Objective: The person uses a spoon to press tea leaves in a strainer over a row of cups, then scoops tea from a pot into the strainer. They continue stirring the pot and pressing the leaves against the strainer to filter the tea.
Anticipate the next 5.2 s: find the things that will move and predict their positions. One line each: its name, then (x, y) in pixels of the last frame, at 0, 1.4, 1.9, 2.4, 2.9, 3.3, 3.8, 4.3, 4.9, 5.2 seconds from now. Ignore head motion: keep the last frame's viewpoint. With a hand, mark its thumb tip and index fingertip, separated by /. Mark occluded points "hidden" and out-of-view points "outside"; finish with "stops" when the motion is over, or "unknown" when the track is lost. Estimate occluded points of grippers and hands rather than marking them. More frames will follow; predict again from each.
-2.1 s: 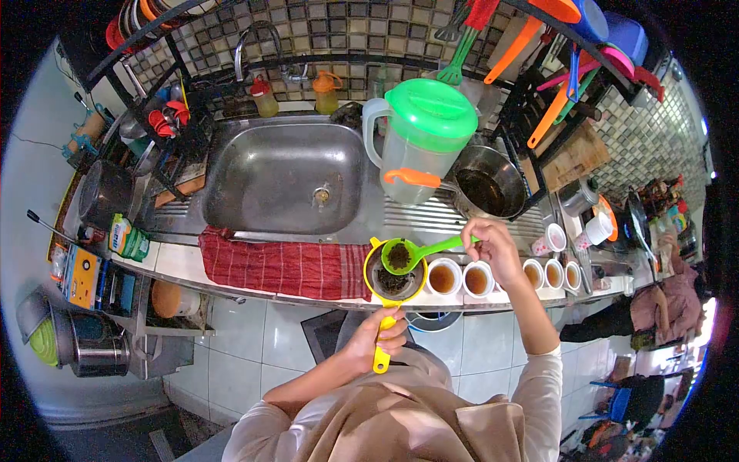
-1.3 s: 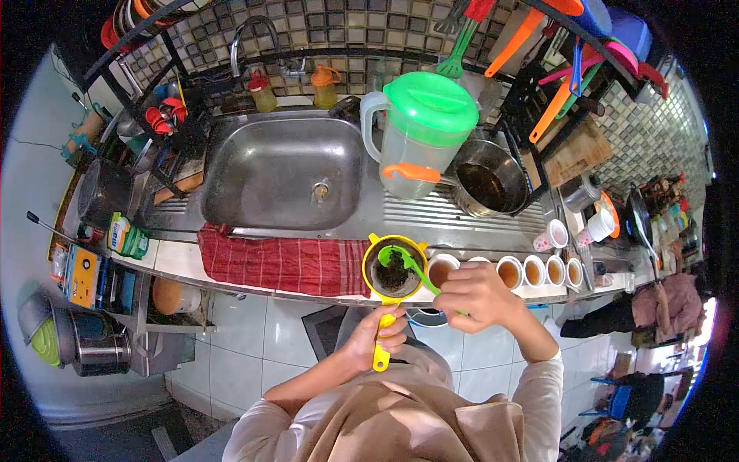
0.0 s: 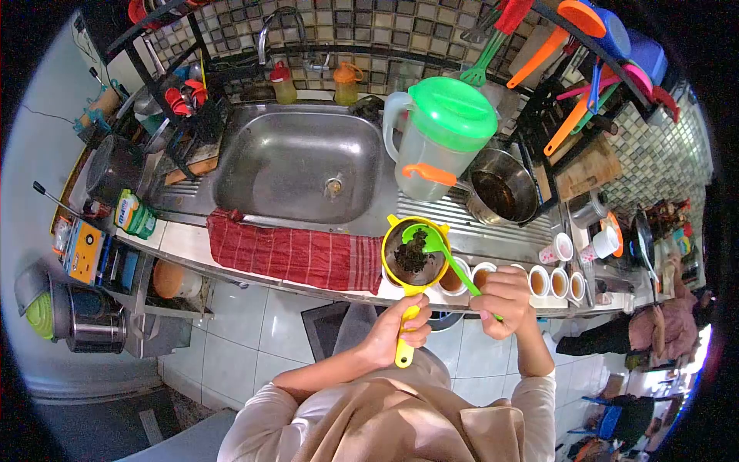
yellow tea strainer: (415, 263) hidden (406, 274) (405, 272) stops
green plastic ladle spoon: (449, 258) (424, 268) (428, 272) (422, 249) (414, 253) (400, 252) (397, 251) (408, 248) (398, 253) (398, 249)
right hand: (483, 312)/(477, 305) (441, 329)/(434, 319) (451, 324)/(444, 322) (464, 246)/(451, 257) (449, 241)/(448, 255) (419, 245)/(423, 259) (417, 247)/(420, 259) (445, 248)/(447, 261) (436, 268)/(439, 276) (441, 231)/(440, 256)

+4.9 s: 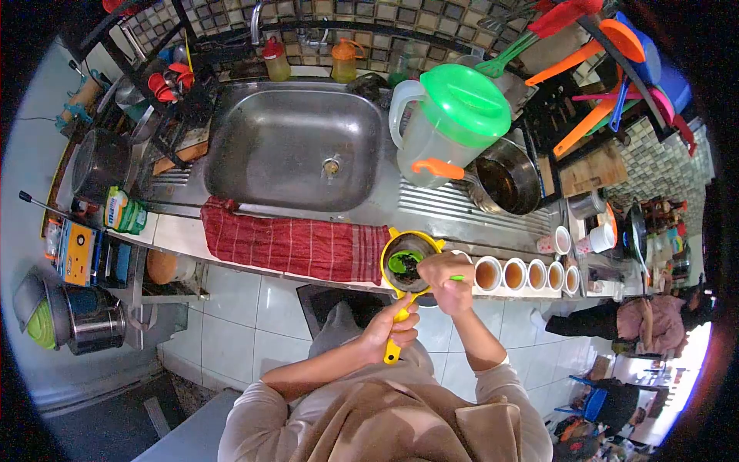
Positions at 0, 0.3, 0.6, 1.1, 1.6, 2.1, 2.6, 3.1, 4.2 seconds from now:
right hand: (450, 281)/(450, 284) (456, 243)/(450, 262) (450, 244)/(446, 267) (460, 243)/(445, 266) (453, 225)/(452, 250) (461, 243)/(444, 266) (480, 284)/(458, 293) (475, 305)/(460, 306) (458, 323)/(447, 320)

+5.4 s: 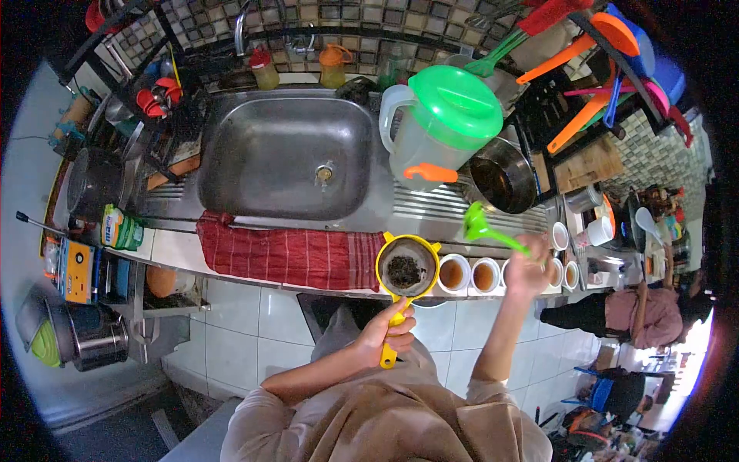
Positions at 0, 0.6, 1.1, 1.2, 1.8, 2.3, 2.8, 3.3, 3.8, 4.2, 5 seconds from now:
green plastic ladle spoon: (492, 233) (513, 200) (515, 191) (514, 194) (505, 197) (505, 198) (513, 184) (519, 191) (449, 259) (429, 273) (424, 276)
right hand: (553, 257)/(544, 261) (534, 181)/(528, 182) (521, 200)/(521, 197) (522, 201)/(521, 198) (545, 191)/(531, 194) (543, 192)/(529, 194) (523, 202)/(519, 196) (571, 198)/(555, 197) (491, 266)/(486, 263) (434, 317)/(438, 303) (434, 324)/(438, 310)

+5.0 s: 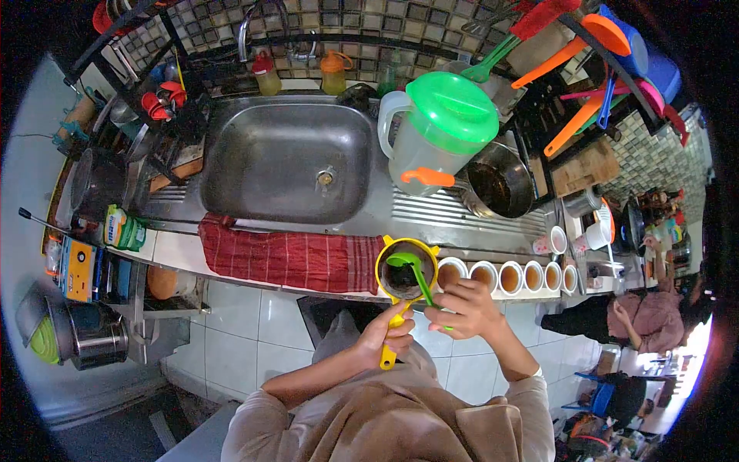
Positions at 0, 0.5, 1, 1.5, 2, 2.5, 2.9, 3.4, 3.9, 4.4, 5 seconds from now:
green plastic ladle spoon: (420, 277) (421, 275) (427, 268) (416, 273) (416, 271) (406, 268) (403, 266) (401, 266) (402, 266) (404, 266) (415, 272)
right hand: (430, 325)/(433, 311) (431, 326)/(435, 309) (455, 276)/(451, 278) (434, 286)/(438, 284) (454, 284)/(442, 290) (442, 260)/(441, 282) (437, 267)/(435, 286) (433, 265)/(440, 280) (435, 259)/(437, 277) (448, 251)/(440, 276) (468, 292)/(466, 299)

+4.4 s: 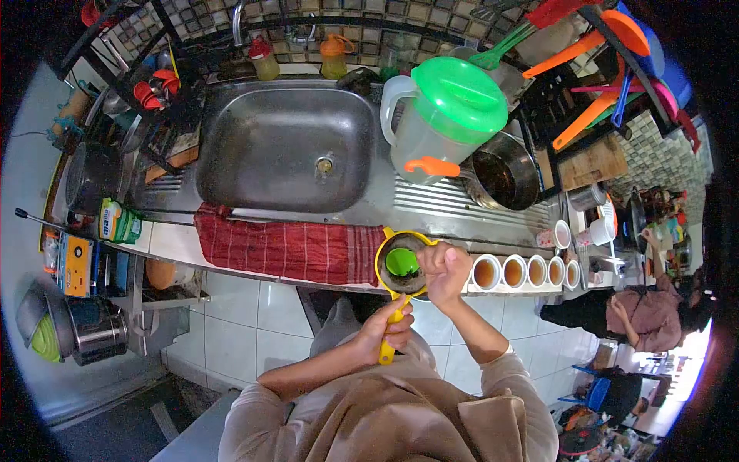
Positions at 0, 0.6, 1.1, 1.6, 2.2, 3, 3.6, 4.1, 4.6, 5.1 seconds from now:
green plastic ladle spoon: (408, 262) (419, 269) (413, 269) (398, 263) (394, 262) (398, 260) (399, 260) (407, 261) (422, 263) (461, 265)
right hand: (454, 248)/(444, 273) (475, 293)/(471, 298) (449, 302)/(453, 304) (420, 266)/(432, 276) (405, 249)/(419, 265) (398, 224)/(410, 250) (403, 212)/(406, 238) (431, 204)/(424, 231) (480, 253)/(466, 271) (516, 320)/(499, 318)

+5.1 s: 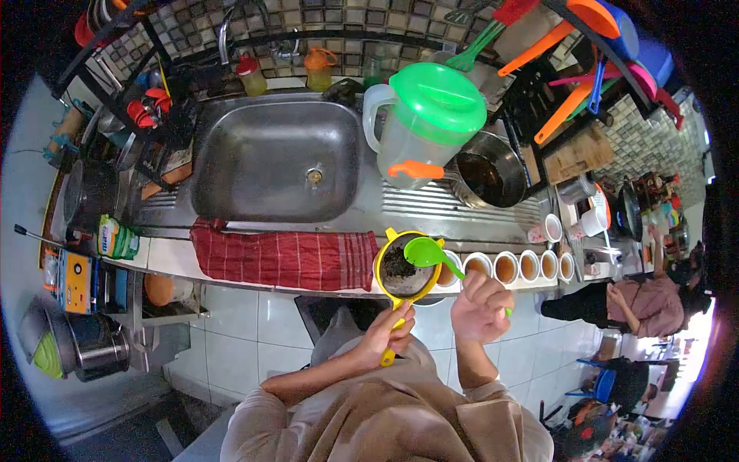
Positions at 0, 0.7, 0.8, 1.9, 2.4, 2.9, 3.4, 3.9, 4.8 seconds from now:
yellow tea strainer: (406, 275) (432, 265) (438, 262) (519, 159) (514, 161) (504, 161) (500, 161) (492, 154) (493, 157)
green plastic ladle spoon: (446, 261) (475, 267) (485, 266) (547, 165) (531, 172) (524, 176) (524, 172) (536, 173) (538, 180)
left hand: (405, 302)/(406, 322) (429, 300)/(432, 312) (434, 296)/(438, 306) (511, 173)/(506, 183) (507, 175)/(500, 184) (495, 176)/(488, 183) (495, 178)/(488, 182) (483, 177)/(477, 172) (483, 179)/(480, 179)
right hand: (504, 312)/(488, 311) (528, 316)/(510, 301) (532, 318)/(515, 303) (546, 206)/(549, 197) (535, 210)/(537, 201) (532, 213)/(532, 202) (548, 186)/(541, 186) (560, 187)/(551, 187) (545, 196)/(543, 193)

